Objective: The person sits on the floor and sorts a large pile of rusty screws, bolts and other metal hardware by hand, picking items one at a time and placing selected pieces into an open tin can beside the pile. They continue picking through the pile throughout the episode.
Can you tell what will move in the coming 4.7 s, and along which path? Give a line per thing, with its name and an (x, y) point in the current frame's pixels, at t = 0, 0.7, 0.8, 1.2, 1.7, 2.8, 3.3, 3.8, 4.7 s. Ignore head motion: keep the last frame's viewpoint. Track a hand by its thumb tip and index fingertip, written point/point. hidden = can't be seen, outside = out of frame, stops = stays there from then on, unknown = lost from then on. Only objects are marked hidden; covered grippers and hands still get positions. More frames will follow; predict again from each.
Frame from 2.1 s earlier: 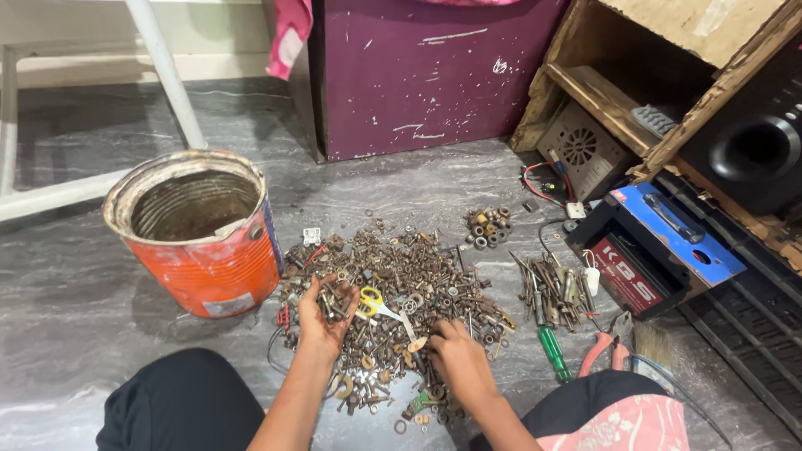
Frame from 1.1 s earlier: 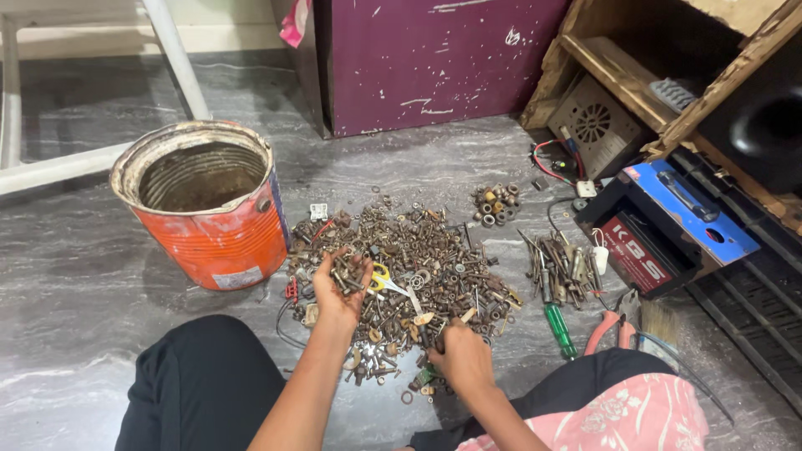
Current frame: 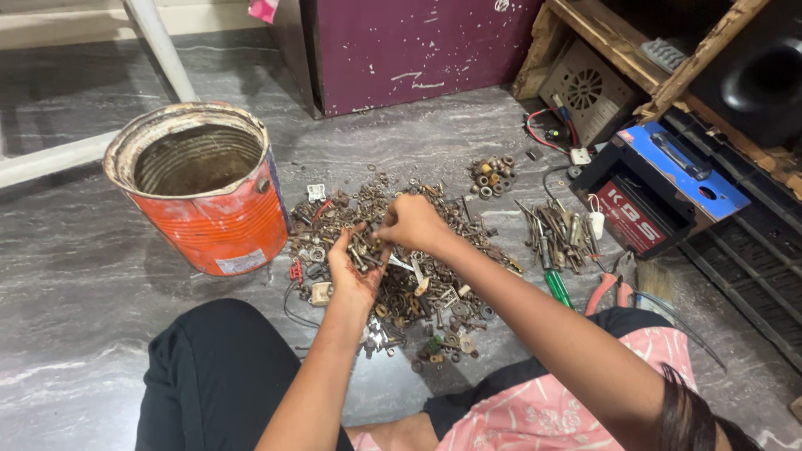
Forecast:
handful of rusty bolts: (363, 251) (348, 243) (351, 236) (357, 245) (323, 169) hidden hidden hidden hidden
left hand: (342, 228)/(362, 224) (331, 223)/(346, 221) (333, 215)/(347, 213) (340, 225)/(355, 223) (329, 133)/(330, 145) (253, 160)/(236, 149) (249, 128)/(235, 117) (370, 277)/(371, 250) (347, 262)/(361, 263)
right hand: (375, 237)/(390, 235) (411, 262)/(410, 213) (417, 262)/(414, 210) (428, 276)/(423, 220) (445, 273)/(439, 218) (422, 275)/(418, 216) (418, 281)/(415, 220) (411, 282)/(406, 268) (391, 248)/(390, 259)

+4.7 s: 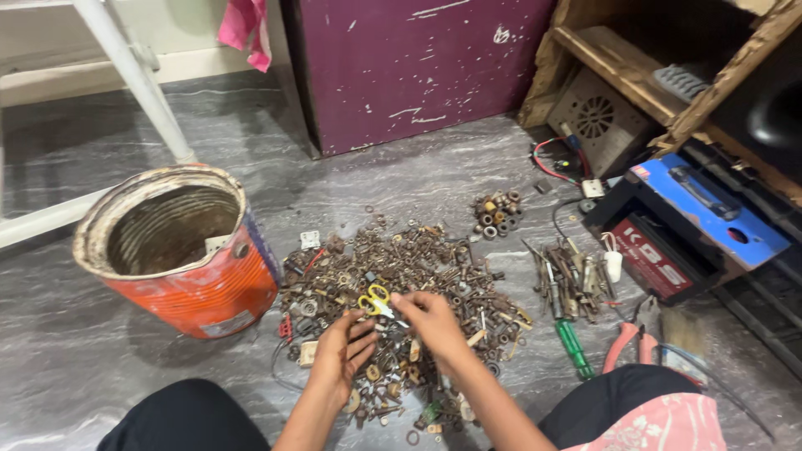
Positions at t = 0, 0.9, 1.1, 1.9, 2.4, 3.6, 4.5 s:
yellow-handled scissors: (378, 303) (378, 303) (378, 303) (378, 303) (380, 289) (287, 313) (287, 313)
left hand: (348, 314)/(365, 312) (345, 279)/(323, 275) (352, 275)/(327, 266) (357, 305)/(327, 267) (380, 325)/(395, 280) (321, 315)/(322, 282) (314, 309)/(309, 282)
right hand: (393, 299)/(394, 310) (515, 194)/(516, 183) (504, 200)/(504, 188) (472, 290)/(462, 270) (408, 317)/(403, 296) (381, 300)/(366, 290) (351, 292)/(340, 283)

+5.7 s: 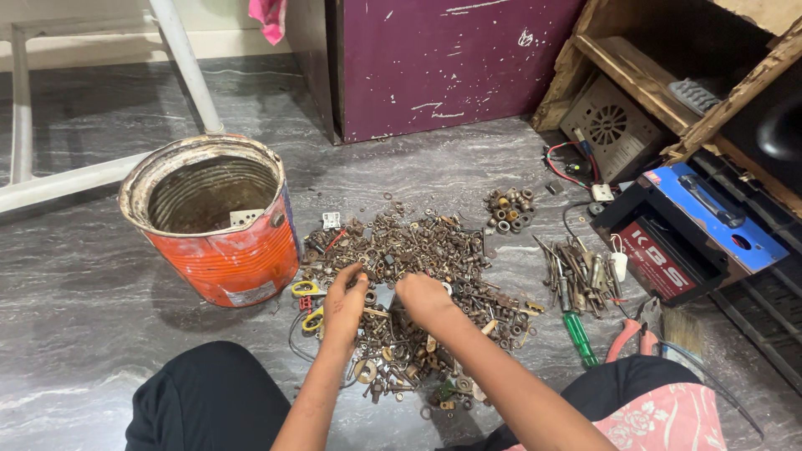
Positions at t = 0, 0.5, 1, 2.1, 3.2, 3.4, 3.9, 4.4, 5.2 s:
handful of long bolts: hidden (388, 307) (390, 300) (384, 289) (386, 297) (387, 297) (377, 302) (381, 294) (365, 297)
left hand: (365, 279)/(360, 265) (380, 279)/(400, 290) (383, 272)/(401, 282) (372, 267)/(387, 275) (376, 272)/(393, 281) (375, 272)/(392, 281) (365, 277)/(383, 285) (370, 269)/(387, 277) (352, 274)/(369, 280)
right hand: (414, 304)/(409, 297) (413, 269)/(418, 260) (480, 264)/(486, 255) (483, 247)/(489, 246) (570, 270)/(591, 267) (567, 273)/(587, 267) (563, 280)/(572, 275) (543, 261)/(561, 260) (489, 350)/(513, 291)

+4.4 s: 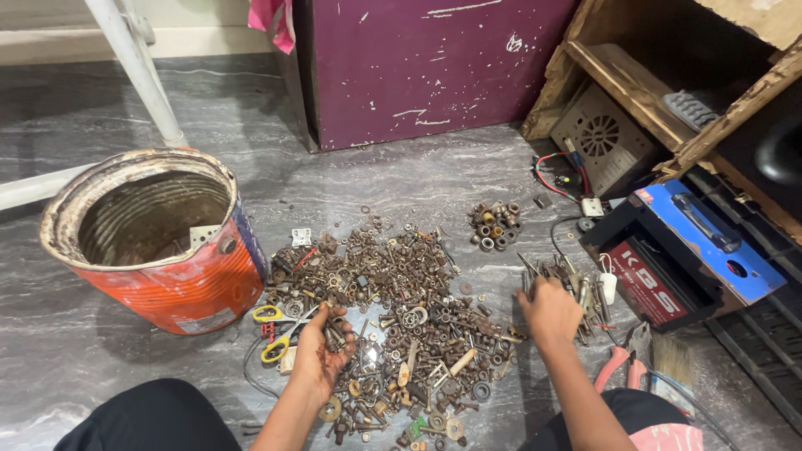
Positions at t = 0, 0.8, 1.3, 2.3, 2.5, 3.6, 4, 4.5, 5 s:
handful of long bolts: (335, 335) (315, 340) (320, 344) (308, 318) (309, 314) (305, 314) (310, 304) stops
short beige rod: (461, 362) (461, 362) (438, 348) stops
left hand: (322, 306)/(342, 315) (300, 313)/(319, 319) (306, 314)/(326, 322) (292, 291)/(311, 295) (292, 290)/(312, 294) (288, 288)/(306, 291) (294, 280)/(310, 282) (286, 284)/(304, 285) (287, 282)/(305, 283)
right hand: (518, 295)/(538, 294) (456, 396)/(485, 327) (427, 355)/(423, 321) (382, 335)/(373, 315) (406, 303)/(405, 282) (453, 280)/(444, 268) (453, 249)/(446, 236) (445, 283)/(442, 271) (490, 235)/(501, 228)

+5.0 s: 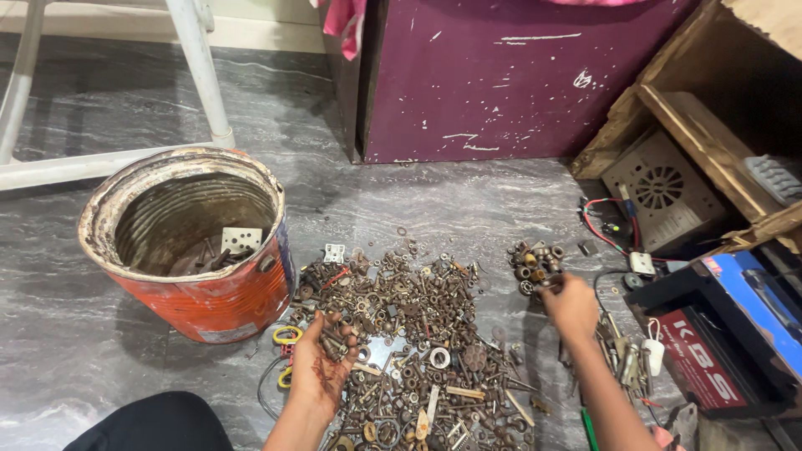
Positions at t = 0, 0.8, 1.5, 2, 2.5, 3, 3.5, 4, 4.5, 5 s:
handful of long bolts: (332, 342) (308, 349) (294, 364) (335, 411) (328, 435) (275, 403) (263, 400) (278, 408) (308, 409) (301, 405)
left hand: (317, 315)/(335, 319) (287, 325)/(305, 328) (272, 341)/(289, 344) (305, 380)/(345, 372) (286, 406)/(334, 384) (228, 381)/(277, 354) (219, 382)/(260, 354) (241, 386)/(280, 366) (285, 382)/(319, 374) (273, 379)/(308, 369)
right hand: (541, 291)/(553, 284) (419, 361)/(440, 322) outside/(394, 419) outside/(420, 443) (461, 437)/(449, 423) outside/(384, 442) outside/(357, 439) outside/(374, 439) (374, 445)/(365, 423) (389, 448)/(383, 432)

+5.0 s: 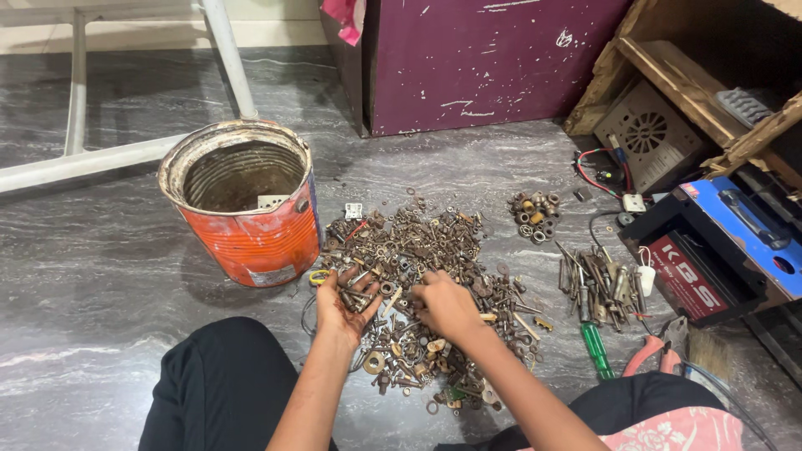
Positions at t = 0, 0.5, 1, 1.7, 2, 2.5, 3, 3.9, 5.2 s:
handful of long bolts: (355, 293) (353, 292) (336, 285) (340, 288) (362, 293) (333, 280) (371, 288) (367, 281) (374, 277)
left hand: (331, 273)/(357, 267) (336, 274)/(356, 270) (311, 271)/(333, 265) (317, 270)/(339, 265) (340, 276)/(359, 273) (308, 270)/(328, 262) (351, 267)/(372, 267) (349, 263)/(366, 260) (359, 258)/(372, 255)
right hand: (426, 314)/(421, 303) (388, 309)/(395, 301) (388, 328)/(382, 309) (388, 315)/(397, 310) (377, 272)/(382, 263) (377, 342)/(384, 331) (401, 275)/(404, 267) (403, 259)/(415, 256) (420, 217)/(420, 203)

